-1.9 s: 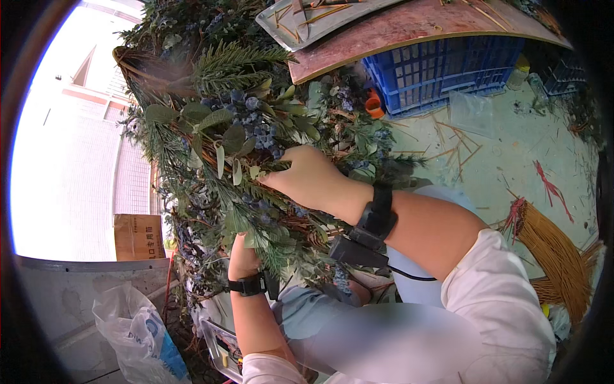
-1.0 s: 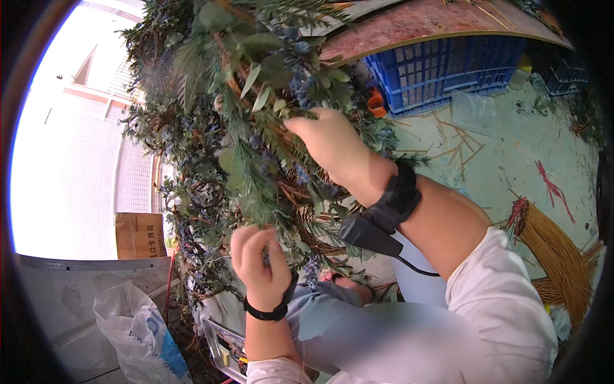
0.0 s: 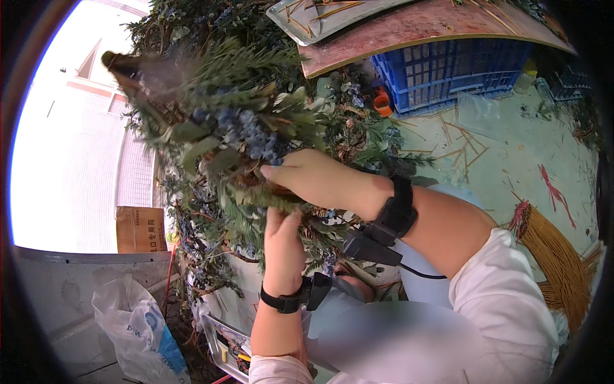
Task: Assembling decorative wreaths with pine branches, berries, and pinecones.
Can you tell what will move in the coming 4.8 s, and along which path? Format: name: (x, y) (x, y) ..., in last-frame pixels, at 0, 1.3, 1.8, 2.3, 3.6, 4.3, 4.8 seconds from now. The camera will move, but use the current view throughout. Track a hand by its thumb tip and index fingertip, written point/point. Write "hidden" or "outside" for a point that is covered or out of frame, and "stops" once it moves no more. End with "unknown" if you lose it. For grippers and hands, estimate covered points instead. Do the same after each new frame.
cone-shaped twig wreath with pine, blue berries and pinecones: (245, 158) (274, 185) (241, 198) (234, 203) (235, 207) (224, 211) (231, 203)
left hand: (297, 211)/(293, 193) (287, 202)/(299, 190) (227, 227)/(240, 217) (226, 230)/(236, 228) (221, 227)/(228, 232) (216, 233)/(225, 237) (227, 227)/(237, 233)
right hand: (269, 173)/(287, 187) (325, 188)/(309, 196) (314, 209)/(310, 199) (302, 204)/(301, 203) (302, 214)/(295, 202) (292, 213)/(278, 204) (307, 215)/(301, 209)

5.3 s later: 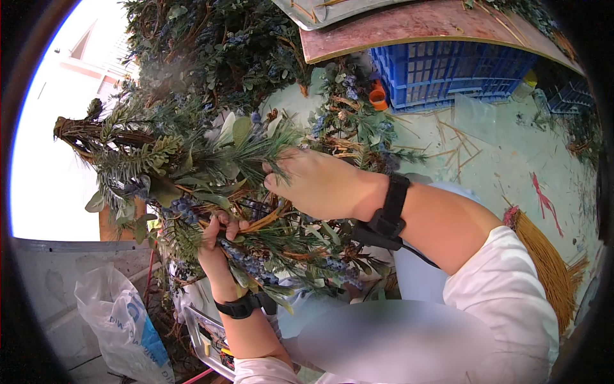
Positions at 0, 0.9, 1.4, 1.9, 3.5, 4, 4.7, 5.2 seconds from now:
cone-shaped twig wreath with pine, blue berries and pinecones: (223, 190) (228, 185) (245, 180) (219, 163) (221, 146) (230, 143) stops
left hand: (210, 218)/(222, 222) (220, 216)/(235, 211) (248, 223)/(246, 215) (271, 198)/(243, 184) (257, 216)/(265, 189) (280, 221)/(279, 211) (285, 239)/(278, 210) (284, 230)/(273, 220)
right hand: (292, 192)/(273, 178) (292, 199)/(293, 182) (288, 187)/(296, 177) (275, 184)/(280, 175) (275, 180)/(279, 165) (286, 177)/(295, 157) (297, 142)/(294, 136) (304, 141)/(304, 137)

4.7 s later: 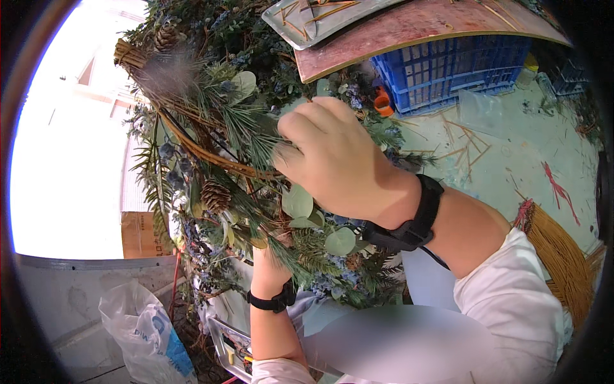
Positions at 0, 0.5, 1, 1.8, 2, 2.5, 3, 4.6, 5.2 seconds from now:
cone-shaped twig wreath with pine, blue berries and pinecones: (240, 168) (240, 166) (253, 166) (250, 168) (245, 169) (242, 154) (213, 150) (214, 160) (224, 170)
left hand: (298, 252)/(290, 225) (296, 244)/(286, 235) (291, 244)/(295, 229) (303, 251)/(298, 237) (294, 246)/(295, 232) (277, 369)/(270, 352) outside (298, 243)/(283, 216) (261, 241)/(264, 217)
right hand: (293, 167)/(290, 161) (302, 163)/(302, 159) (304, 176)/(295, 166) (294, 167)/(309, 160) (282, 171)/(297, 162) (275, 149)/(297, 136) (262, 150)/(288, 130) (247, 198)/(253, 181) (247, 241)/(244, 219)

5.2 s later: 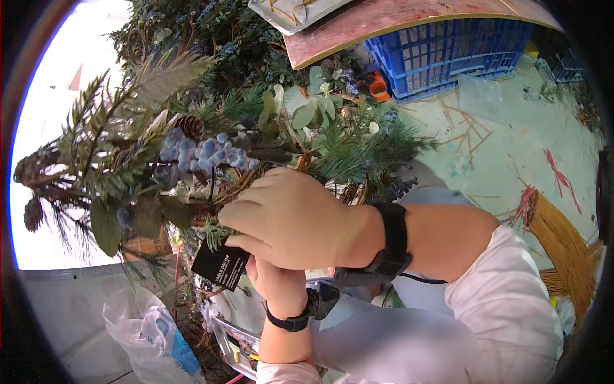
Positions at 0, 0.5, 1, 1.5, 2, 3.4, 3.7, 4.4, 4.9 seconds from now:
cone-shaped twig wreath with pine, blue berries and pinecones: (211, 168) (209, 194) (203, 217) (203, 204) (206, 204) (212, 204) (215, 197) stops
left hand: (257, 244)/(258, 217) (222, 259)/(232, 235) (185, 258)/(201, 244) (203, 247)/(214, 237) (200, 244)/(215, 238) (201, 237)/(219, 232) (205, 235)/(220, 226) (211, 233)/(228, 228) (207, 232)/(225, 225)
right hand: (241, 246)/(236, 223) (247, 277)/(226, 250) (282, 218)/(283, 210) (274, 204)/(278, 202) (289, 196)/(285, 191) (302, 195)/(294, 187) (299, 176)/(297, 162) (299, 209)/(288, 200) (297, 208)/(290, 201)

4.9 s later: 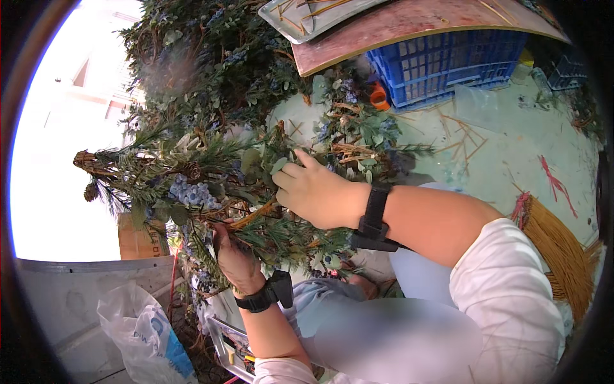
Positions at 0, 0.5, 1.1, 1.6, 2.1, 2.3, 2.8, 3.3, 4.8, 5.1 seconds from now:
cone-shaped twig wreath with pine, blue berries and pinecones: (223, 192) (222, 194) (229, 190) (227, 194) (202, 216) (193, 217) (202, 176) (208, 221) (230, 215) (236, 219)
left hand: (212, 225)/(230, 220) (211, 228)/(228, 221) (220, 224)/(238, 221) (217, 240)/(226, 232) (204, 268)/(207, 240) (200, 260)/(204, 240) (198, 269)/(178, 262) (201, 296)/(195, 282) (208, 259)/(200, 261) (219, 262)/(205, 258)
right hand: (300, 206)/(293, 199) (287, 198)/(283, 195) (306, 188)/(303, 184) (308, 161)/(303, 161) (295, 223)/(284, 212) (299, 225)/(285, 210) (282, 223)/(280, 206) (293, 251)/(298, 238) (295, 257)/(301, 251) (295, 257)/(298, 246)

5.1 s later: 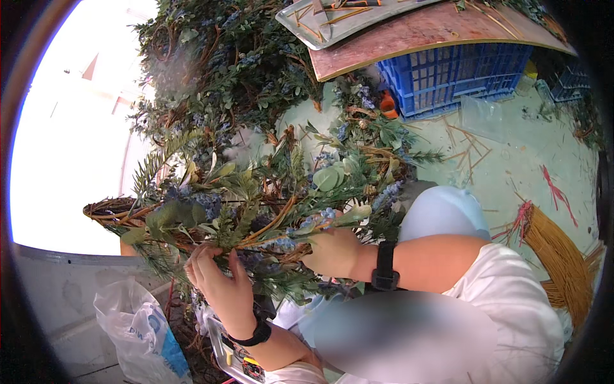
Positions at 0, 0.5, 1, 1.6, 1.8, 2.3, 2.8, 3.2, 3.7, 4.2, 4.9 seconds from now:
cone-shaped twig wreath with pine, blue berries and pinecones: (249, 216) (246, 216) (247, 216) (243, 143) (264, 127) (263, 121) (258, 128) (221, 150) (255, 152) (248, 159) (258, 155)
left hand: (229, 258)/(216, 253) (214, 269)/(204, 266) (223, 262)/(210, 247) (266, 285)/(264, 272) (314, 265)/(312, 235) (288, 220)/(288, 206) (240, 233)/(241, 223) (220, 245)/(224, 232) (221, 249)/(222, 238) (221, 253)/(223, 239) (230, 245)/(222, 244)
right hand: (306, 256)/(308, 246) (306, 258)/(310, 249) (308, 258)/(312, 250) (297, 208)/(304, 187) (302, 194)/(309, 174) (301, 237)/(287, 206) (300, 261)/(286, 239) (322, 181)/(310, 167) (316, 195)/(307, 182) (311, 193)/(306, 198) (315, 193)/(313, 192)

